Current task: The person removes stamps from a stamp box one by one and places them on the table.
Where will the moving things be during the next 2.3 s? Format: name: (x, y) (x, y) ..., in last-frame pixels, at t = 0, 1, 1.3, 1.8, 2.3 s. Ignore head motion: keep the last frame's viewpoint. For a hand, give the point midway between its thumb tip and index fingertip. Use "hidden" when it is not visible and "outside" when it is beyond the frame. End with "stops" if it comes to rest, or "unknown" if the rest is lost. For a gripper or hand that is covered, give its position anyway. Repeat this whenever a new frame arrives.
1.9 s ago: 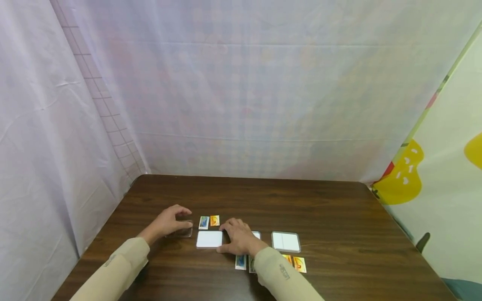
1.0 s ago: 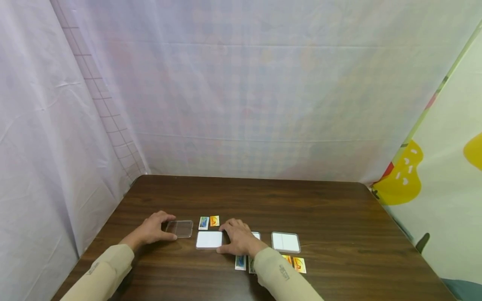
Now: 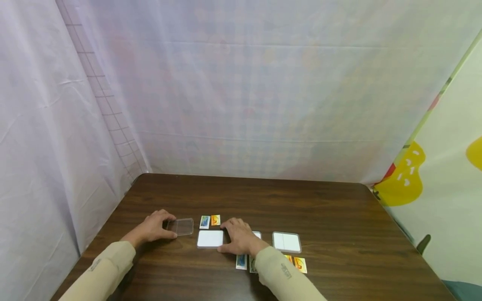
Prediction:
clear plastic box lid: (180, 227) (199, 225) (208, 228) (210, 233) (210, 237)
left hand: (185, 225) (203, 225) (208, 227) (212, 230) (212, 233)
right hand: (226, 234) (223, 225) (222, 226) (223, 230) (224, 235)

